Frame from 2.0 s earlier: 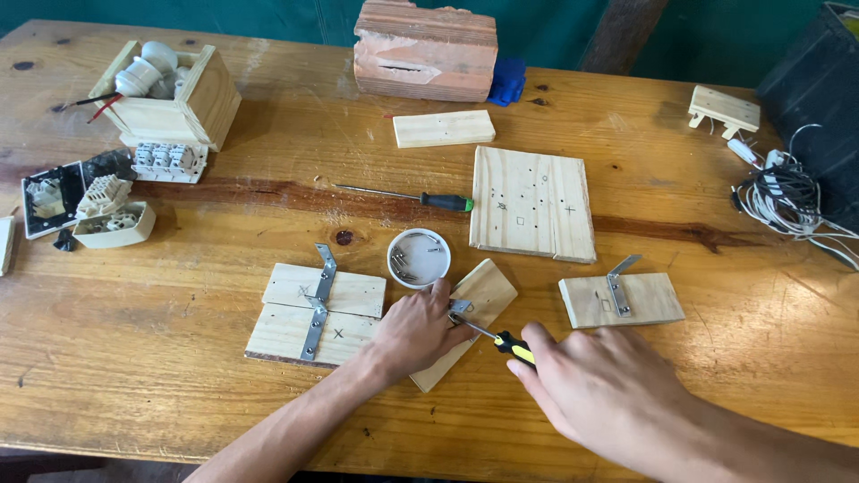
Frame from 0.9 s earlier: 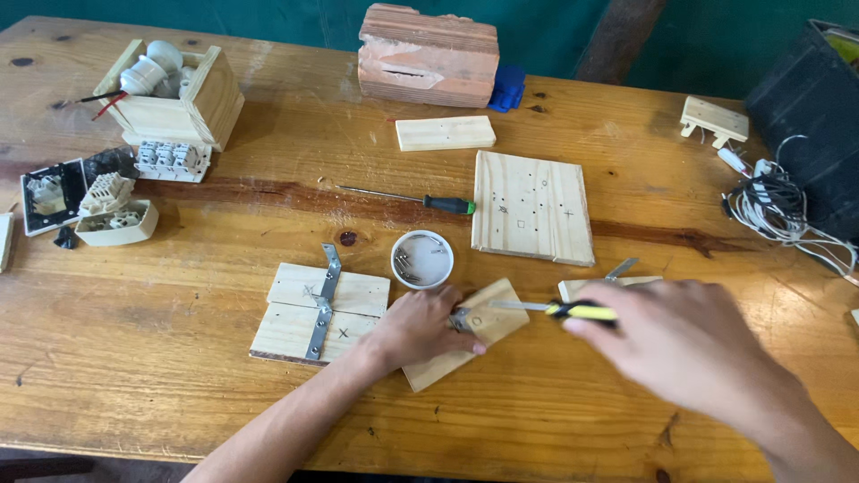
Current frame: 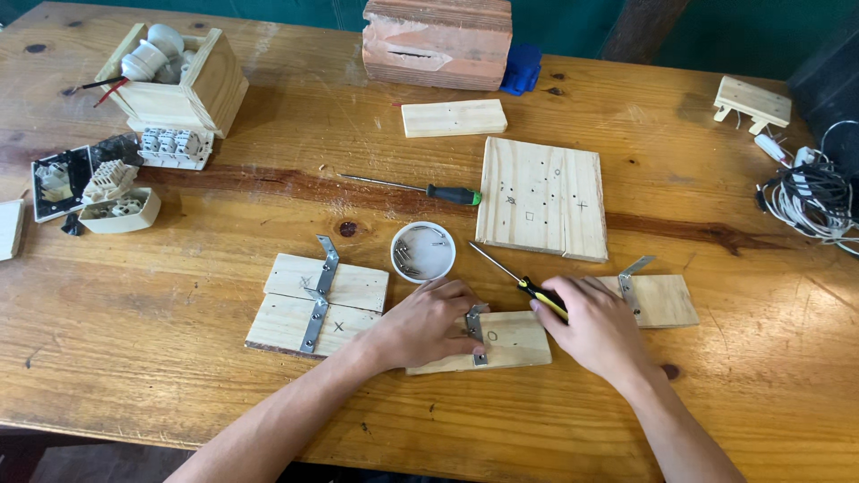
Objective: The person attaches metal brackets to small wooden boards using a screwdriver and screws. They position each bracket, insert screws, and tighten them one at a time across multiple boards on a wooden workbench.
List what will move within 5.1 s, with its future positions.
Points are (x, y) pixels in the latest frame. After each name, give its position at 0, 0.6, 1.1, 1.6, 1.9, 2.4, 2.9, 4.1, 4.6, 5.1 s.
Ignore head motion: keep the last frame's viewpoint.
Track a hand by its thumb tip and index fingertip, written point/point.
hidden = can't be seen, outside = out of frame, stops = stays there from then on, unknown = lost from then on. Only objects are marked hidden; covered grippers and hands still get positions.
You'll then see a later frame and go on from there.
yellow and black screwdriver: (528, 286) (526, 290) (529, 293) (533, 298) (535, 301) (535, 301) (535, 301) (530, 294) (585, 322) (458, 386)
left hand: (485, 354)/(472, 319) (481, 355)/(474, 309) (409, 255)/(421, 236) (405, 248)/(418, 234) (425, 287)/(430, 277) (448, 375)/(450, 306) (453, 360)/(446, 296) (461, 340)/(460, 324) (474, 348)/(472, 339) (474, 345)/(471, 338)
right hand: (538, 301)/(541, 288) (537, 302)/(537, 289) (428, 267)/(423, 261) (419, 265)/(423, 266) (464, 257)/(455, 240) (508, 345)/(500, 336) (483, 341)/(477, 337) (546, 307)/(551, 295) (593, 310)/(579, 281) (512, 328)/(493, 313)

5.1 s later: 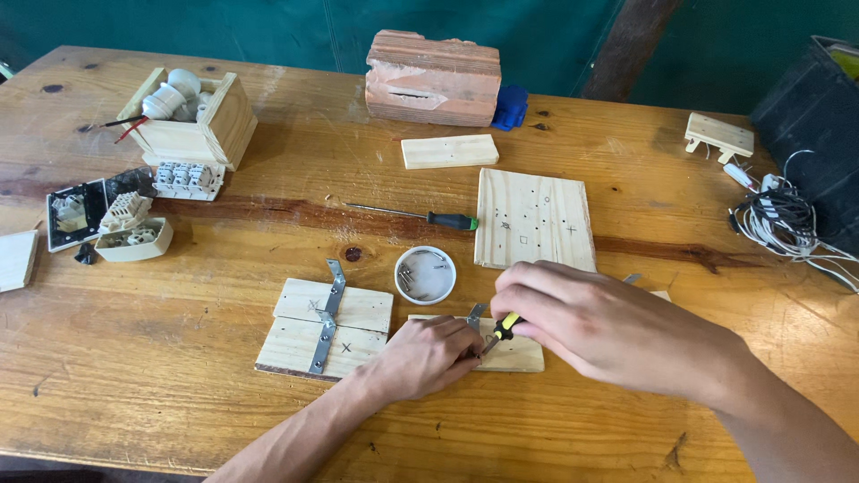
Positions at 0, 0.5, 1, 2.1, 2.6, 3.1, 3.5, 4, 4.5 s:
yellow and black screwdriver: (503, 330) (492, 334) (483, 346) (506, 351) (538, 329) (536, 344) (542, 338) (536, 339) (525, 343)
left hand: (478, 358)/(474, 352) (480, 361)/(474, 350) (478, 359)/(469, 348) (470, 357)/(473, 348) (508, 353)/(499, 330) (501, 345)/(495, 326) (509, 355)/(491, 328) (515, 359)/(498, 319) (505, 348)/(485, 332)
right hand: (518, 332)/(500, 320) (535, 332)/(489, 329) (508, 353)/(488, 324) (496, 358)/(488, 312) (513, 350)/(479, 316) (503, 354)/(492, 303) (475, 354)/(531, 308) (503, 333)/(525, 313) (513, 344)/(499, 319)

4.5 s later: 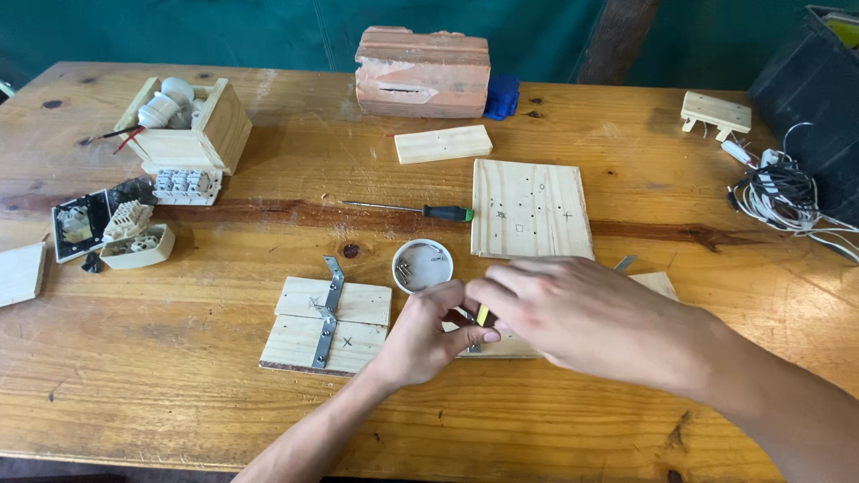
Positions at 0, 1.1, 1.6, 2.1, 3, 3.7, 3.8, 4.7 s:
yellow and black screwdriver: (483, 317) (498, 326) (503, 346) (518, 346) (519, 349) (578, 289) (577, 287) (534, 348)
left hand: (499, 334)/(478, 320) (477, 371)/(474, 297) (484, 348)/(451, 312) (476, 336)/(464, 296) (475, 338)/(458, 313) (465, 340)/(451, 331) (464, 341)/(456, 331) (477, 340)/(470, 331)
right hand: (504, 330)/(489, 305) (548, 319)/(515, 319) (546, 347)/(514, 335) (528, 366)/(549, 349) (549, 359)/(547, 352) (604, 308)/(610, 291) (597, 301)/(605, 292) (532, 361)/(546, 337)

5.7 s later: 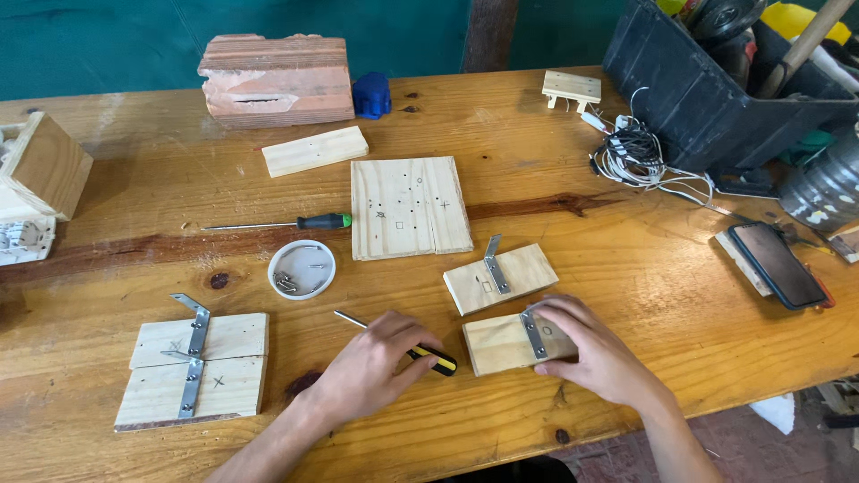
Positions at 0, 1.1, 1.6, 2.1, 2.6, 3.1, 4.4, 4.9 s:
yellow and black screwdriver: (419, 352) (496, 317) (471, 306) stops
large square board with drilled holes: (409, 207) (409, 207) (409, 207) (409, 207) (406, 204) (403, 203) (397, 363) (364, 338)
left hand: (436, 359)/(436, 352) (407, 343)/(406, 339) (387, 309)/(389, 298) (390, 258)/(371, 224) (393, 246)/(372, 215) (374, 233)/(365, 208) (327, 466)/(324, 407) (315, 413)/(312, 363)
right hand: (539, 371)/(533, 313) (498, 340)/(517, 334) (435, 347)/(445, 309) (419, 271)/(439, 231) (425, 257)/(457, 206) (420, 248)/(460, 204) (479, 422)/(480, 390) (433, 403)/(446, 374)

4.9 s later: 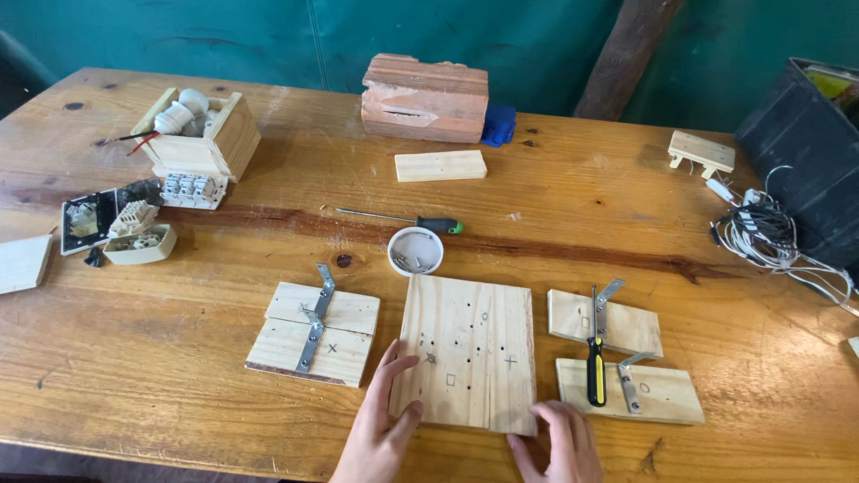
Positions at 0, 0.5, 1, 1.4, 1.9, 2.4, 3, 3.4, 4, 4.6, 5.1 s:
yellow and black screwdriver: (595, 353) (595, 353) (595, 353) (604, 358) (602, 343) (630, 357) (584, 351) (600, 347) stops
small square-marked board with bracket: (605, 323) (605, 323) (605, 323) (605, 323) (607, 325) (603, 314) (469, 355) (479, 376) (476, 352) (469, 331) (471, 339)
large square board with drilled holes: (466, 353) (473, 355) (473, 355) (473, 355) (473, 355) (473, 355) (473, 355) (473, 355) (473, 355) (473, 369) (473, 373)
left hand: (415, 410)/(421, 363) (438, 340)/(449, 324) (475, 348)/(485, 340) (523, 370)/(532, 362) (555, 338)/(556, 310) (580, 339)/(580, 290) (438, 391)/(419, 357) (459, 424)/(434, 383) (455, 393)/(431, 350) (445, 363)/(422, 318) (445, 376)/(420, 337)
right hand: (513, 436)/(533, 411) (507, 405)/(520, 371) (537, 411)/(536, 392) (579, 396)/(611, 375) (601, 380)/(610, 355) (633, 399)/(642, 372) (595, 390)/(601, 364) (609, 384)/(614, 359) (590, 400)/(596, 380) (526, 391)/(540, 352) (493, 377)/(522, 310)

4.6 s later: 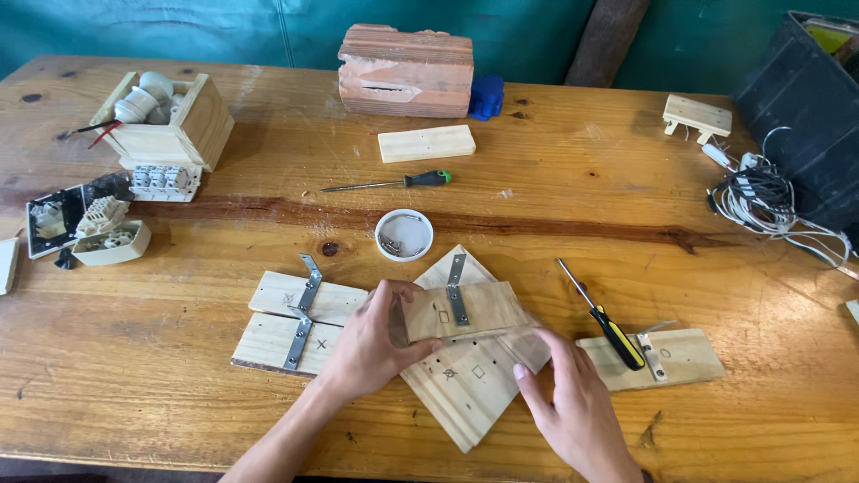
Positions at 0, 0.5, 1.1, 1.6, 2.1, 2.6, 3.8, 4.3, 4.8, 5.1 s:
small square-marked board with bracket: (462, 311) (462, 320) (451, 297) (448, 293) (472, 288) (516, 271) (458, 260) stops
left hand: (437, 346)/(411, 301) (438, 359)/(410, 321) (428, 338)/(398, 299) (427, 332)/(393, 299) (458, 332)/(427, 303) (424, 300)/(427, 303) (443, 311)/(448, 296) (451, 317)/(456, 294) (450, 316)/(450, 285) (451, 317)/(454, 286)
right hand: (522, 369)/(534, 329) (487, 357)/(515, 287) (492, 335)/(496, 265) (476, 391)/(517, 292) (499, 327)/(491, 315) (524, 286)/(529, 254) (469, 268)/(445, 237) stops

